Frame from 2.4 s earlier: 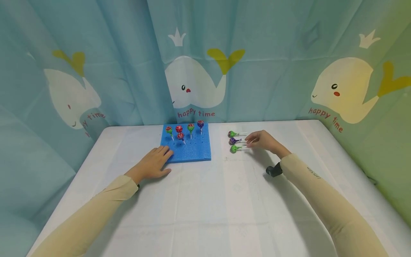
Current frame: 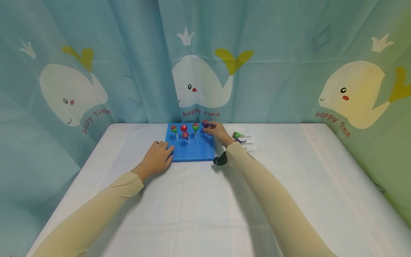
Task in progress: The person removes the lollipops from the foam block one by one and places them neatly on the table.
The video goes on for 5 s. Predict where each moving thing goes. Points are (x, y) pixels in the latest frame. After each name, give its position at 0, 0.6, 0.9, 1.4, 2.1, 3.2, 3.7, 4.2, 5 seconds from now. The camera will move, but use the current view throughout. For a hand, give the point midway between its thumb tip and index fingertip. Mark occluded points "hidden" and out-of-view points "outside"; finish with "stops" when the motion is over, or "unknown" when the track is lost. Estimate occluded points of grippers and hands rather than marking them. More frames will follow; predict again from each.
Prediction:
purple lollipop: (205, 124) (206, 125) (208, 120) (222, 123) (240, 129) (246, 149) (241, 155) stops
right hand: (205, 127) (206, 128) (207, 124) (220, 127) (239, 135) (254, 147) (250, 153) (247, 155) (255, 156)

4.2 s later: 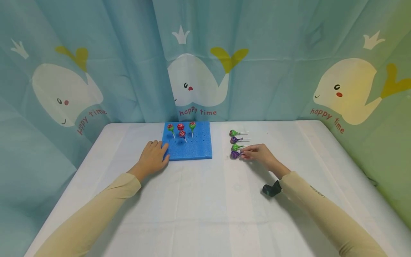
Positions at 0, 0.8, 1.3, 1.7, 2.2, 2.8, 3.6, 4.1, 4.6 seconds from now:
right hand: (243, 153) (252, 153) (250, 154) (253, 153) (253, 151) (254, 154) stops

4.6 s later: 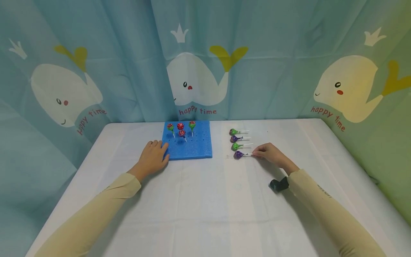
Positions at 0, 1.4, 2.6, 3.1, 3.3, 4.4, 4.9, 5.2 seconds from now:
green lollipop: (192, 125) (192, 125) (192, 125) (192, 126) (192, 126) (200, 124) (212, 126) (220, 126)
right hand: (254, 155) (243, 137) (194, 129) (189, 131) (190, 130) (198, 131) (212, 133) (222, 132)

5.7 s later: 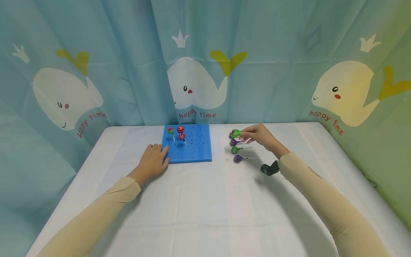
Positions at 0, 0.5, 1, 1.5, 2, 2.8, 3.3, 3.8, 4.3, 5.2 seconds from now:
green lollipop: (236, 133) (251, 135) (255, 133) (255, 135) (259, 134) (257, 135) stops
right hand: (240, 134) (256, 133) (260, 132) (261, 133) (266, 134) (268, 135) (268, 136) (271, 135) (276, 132) (226, 128)

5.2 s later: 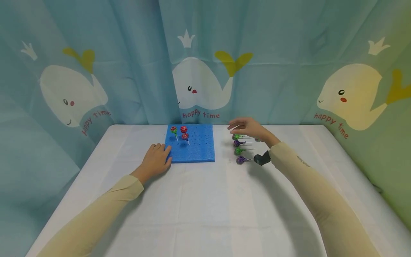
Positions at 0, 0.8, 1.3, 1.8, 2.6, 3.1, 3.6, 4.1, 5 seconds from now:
purple lollipop: (185, 136) (185, 136) (185, 136) (185, 137) (190, 134) (193, 129) (193, 131) (199, 135) (234, 143)
right hand: (229, 129) (190, 135) (185, 140) (186, 143) (187, 140) (190, 137) (191, 139) (202, 142) (241, 139)

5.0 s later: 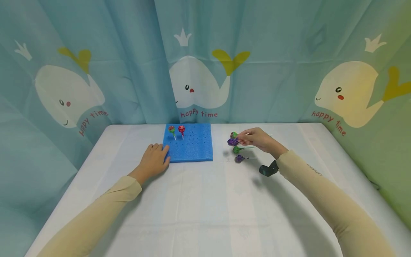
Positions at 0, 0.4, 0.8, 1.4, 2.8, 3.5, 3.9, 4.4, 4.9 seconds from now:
purple lollipop: (232, 142) (247, 141) (257, 140) (258, 143) stops
right hand: (239, 137) (255, 136) (266, 136) (267, 138) (278, 140) (254, 127) (225, 124) (199, 128) (187, 130)

